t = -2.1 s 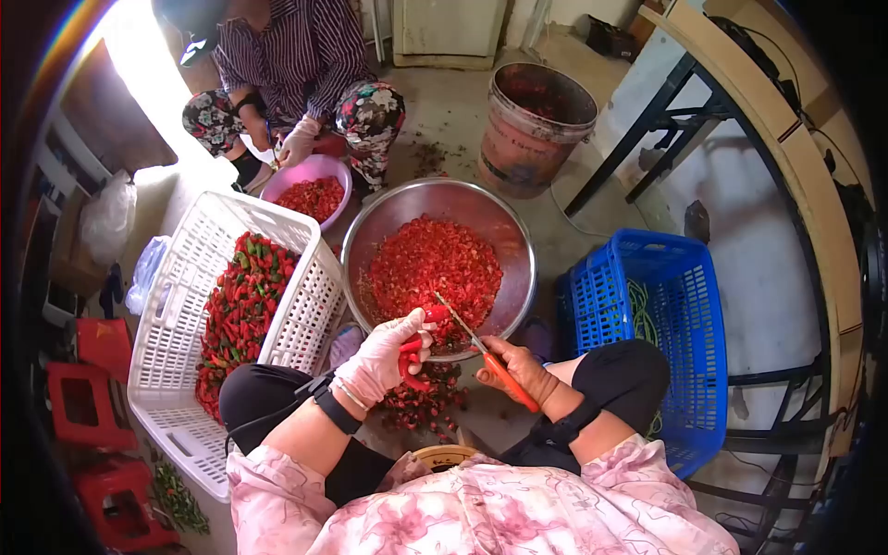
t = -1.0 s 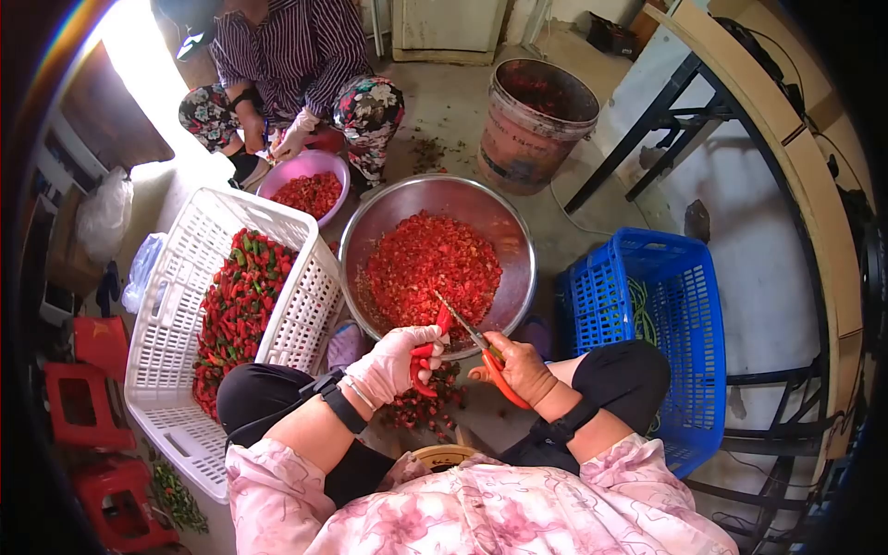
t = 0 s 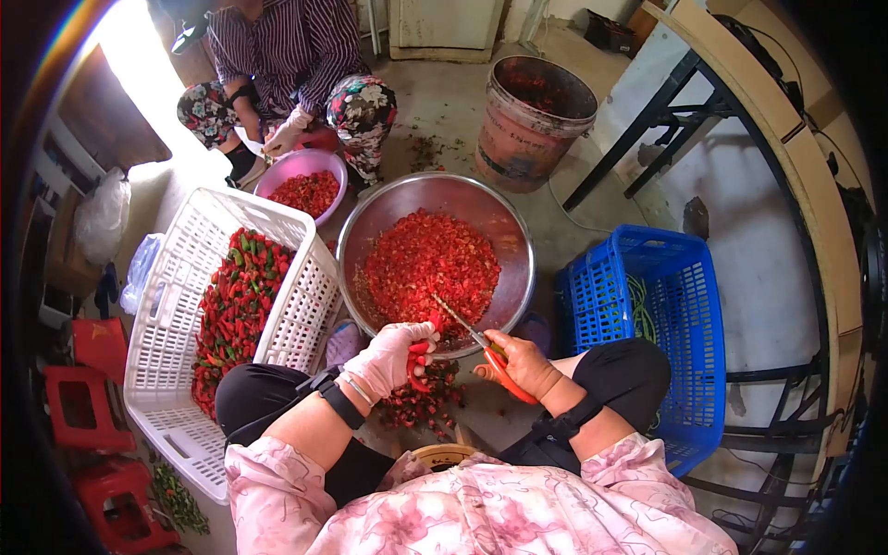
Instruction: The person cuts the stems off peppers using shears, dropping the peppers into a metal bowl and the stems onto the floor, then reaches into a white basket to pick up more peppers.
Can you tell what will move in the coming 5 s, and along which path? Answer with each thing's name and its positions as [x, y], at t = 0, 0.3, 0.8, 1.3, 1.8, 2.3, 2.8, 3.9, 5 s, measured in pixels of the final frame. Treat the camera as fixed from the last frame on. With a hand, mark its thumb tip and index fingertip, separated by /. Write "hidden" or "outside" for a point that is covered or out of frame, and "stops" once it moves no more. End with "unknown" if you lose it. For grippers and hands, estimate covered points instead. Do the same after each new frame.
orange-handled shears: [487, 350] [486, 359] [485, 360] [486, 352] [483, 360] [487, 351] [491, 358] [501, 338] [493, 341]
handful of red chili peppers: [419, 354] [419, 357] [420, 357] [420, 351] [426, 349] [420, 349] [425, 353] [421, 397] hidden
left hand: [432, 325]/[435, 337] [435, 325]/[437, 338] [436, 323]/[437, 333] [431, 322]/[432, 330] [436, 320]/[438, 330] [432, 320]/[434, 327] [438, 323]/[440, 333] [447, 374]/[444, 385] [477, 422]/[474, 421]
right hand: [475, 375]/[483, 335] [470, 380]/[481, 340] [468, 380]/[479, 337] [471, 375]/[481, 338] [463, 379]/[474, 339] [472, 373]/[477, 341] [473, 379]/[481, 335] [492, 330]/[487, 322] [487, 354]/[493, 329]

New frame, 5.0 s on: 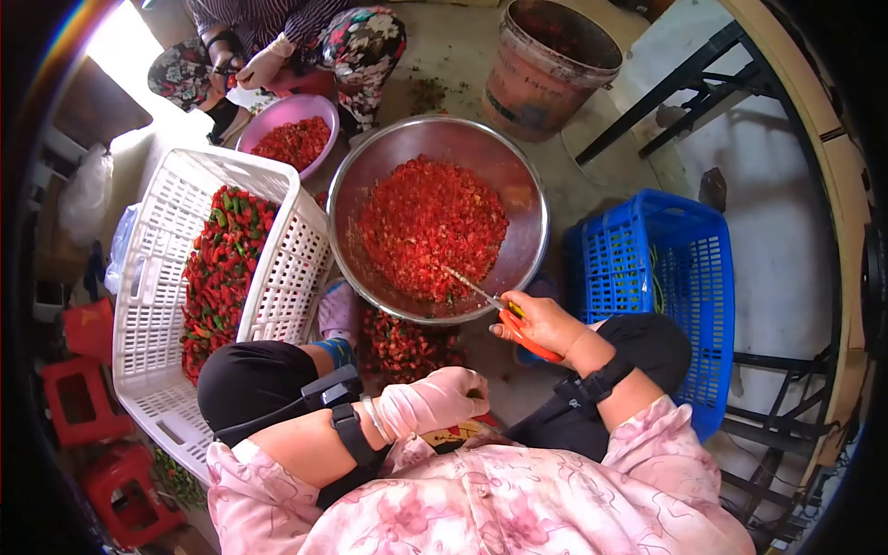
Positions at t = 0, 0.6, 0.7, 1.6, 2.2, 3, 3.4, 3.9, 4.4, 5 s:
orange-handled shears: [505, 311] [481, 297] [480, 294] [496, 285] [509, 280] [483, 310] [478, 300] [492, 285] [489, 284] [496, 298]
left hand: [488, 407]/[484, 404] [444, 406]/[442, 403] [444, 405]/[441, 400] [439, 409]/[438, 404] [433, 412]/[436, 408] [432, 414]/[431, 416] [429, 414]/[431, 412] [426, 413]/[427, 413] [434, 367]/[419, 365] [417, 279]/[409, 271]
right hand: [499, 325]/[505, 297] [497, 305]/[493, 301] [495, 304]/[492, 299] [506, 292]/[494, 276] [508, 288]/[501, 269] [493, 335]/[469, 298] [488, 316]/[467, 284] [501, 300]/[491, 273] [496, 298]/[487, 271] [510, 308]/[497, 283]

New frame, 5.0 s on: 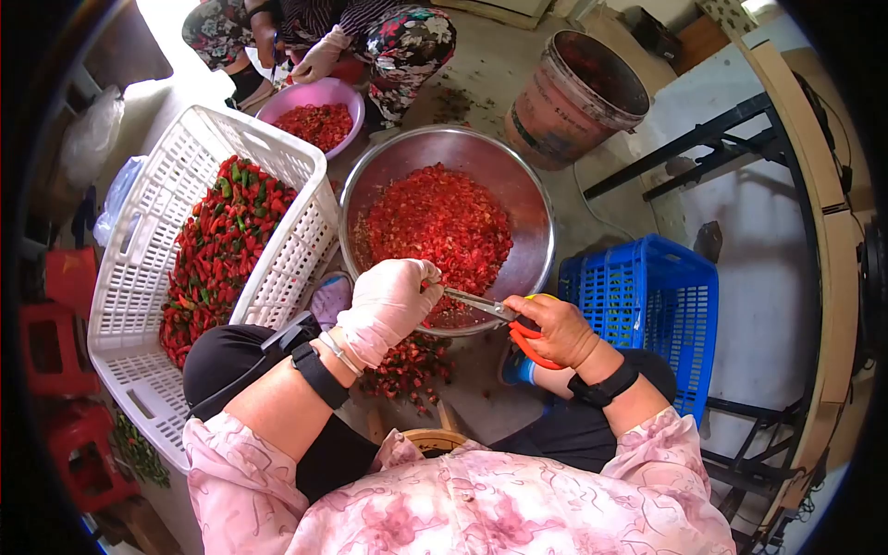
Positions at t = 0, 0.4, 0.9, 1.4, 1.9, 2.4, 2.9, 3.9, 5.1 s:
orange-handled shears: [508, 318] [504, 323] [489, 322] [466, 283] [491, 294] [473, 259] [518, 277] [511, 310] [506, 314]
handful of red chili peppers: hidden hidden hidden hidden [382, 244] [365, 229] [373, 232] [447, 312] [442, 309]
left hand: [438, 288]/[430, 279] [405, 250]/[394, 240] [400, 206]/[393, 210] [404, 198]/[397, 203] [385, 179]/[396, 200] [362, 170]/[375, 181] [375, 191]/[383, 190] [463, 283]/[467, 285] [458, 282]/[461, 281]
right hand: [519, 329]/[511, 303] [510, 338]/[502, 313] [489, 340]/[492, 318] [453, 290]/[464, 291] [497, 306]/[501, 300] [461, 267]/[478, 263] [503, 288]/[505, 272] [495, 336]/[506, 281] [494, 343]/[507, 293]

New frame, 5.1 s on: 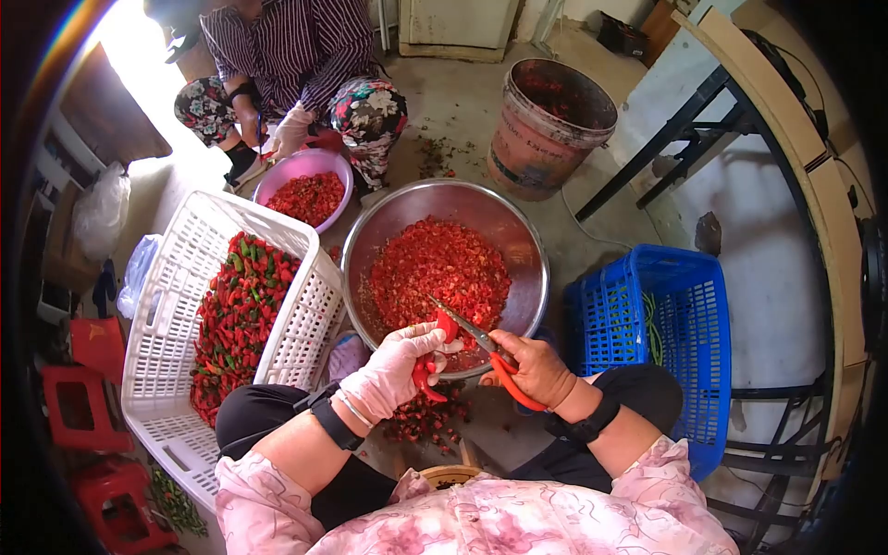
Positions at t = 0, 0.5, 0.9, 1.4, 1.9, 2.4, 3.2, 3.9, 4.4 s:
right hand: [484, 380]/[492, 334] [499, 384]/[500, 337] [486, 383]/[489, 335] [483, 377]/[485, 337] [490, 376]/[489, 337] [490, 381]/[494, 335] [490, 381]/[480, 350] stops

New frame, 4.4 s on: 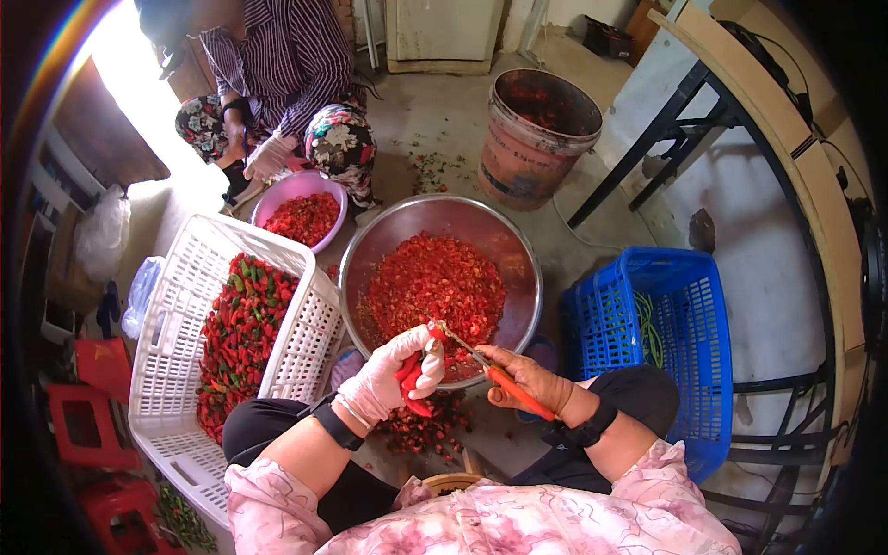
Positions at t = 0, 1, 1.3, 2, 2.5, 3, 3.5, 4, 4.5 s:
orange-handled shears: [491, 368] [493, 365] [493, 369] [522, 336] [520, 345] [500, 363] [489, 367] stops
handful of red chili peppers: [415, 373] [417, 362] [414, 375] [407, 410] [414, 385] [413, 357] [420, 362] [426, 370] [422, 375]
left hand: [426, 330]/[431, 349] [426, 327]/[434, 338] [428, 332]/[433, 352] [433, 391]/[422, 399] [419, 356]/[429, 370] [418, 328]/[420, 317] [426, 333]/[433, 332] [433, 333]/[442, 336] [432, 339]/[443, 340]
right hand: [484, 397]/[472, 354] [485, 387]/[474, 356] [484, 399]/[475, 352] [510, 358]/[506, 335] [510, 366]/[505, 344] [489, 388]/[482, 346] [477, 393]/[475, 351] [472, 386]/[479, 349] [476, 388]/[481, 347]

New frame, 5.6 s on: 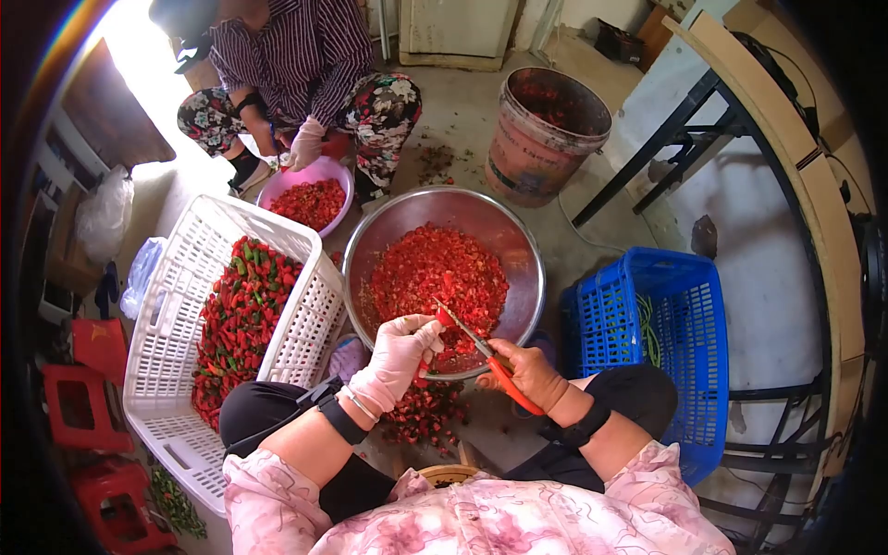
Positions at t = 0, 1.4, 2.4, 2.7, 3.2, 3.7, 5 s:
orange-handled shears: [490, 358] [489, 361] [500, 366] [499, 366] [506, 356] [521, 336] [493, 356]
handful of red chili peppers: [429, 351] [432, 355] [426, 365] [425, 365] [419, 359] [408, 378] [438, 343]
left hand: [438, 323]/[442, 328] [442, 321]/[446, 328] [439, 329]/[449, 332] [440, 329]/[448, 334] [435, 331]/[441, 341] [428, 368]/[430, 368] [442, 332]/[448, 339]
right hand: [482, 380]/[484, 342] [472, 388]/[478, 339] [488, 395]/[487, 348] [485, 395]/[486, 347] [496, 380]/[501, 339] [509, 354]/[517, 321] [482, 376]/[483, 339]

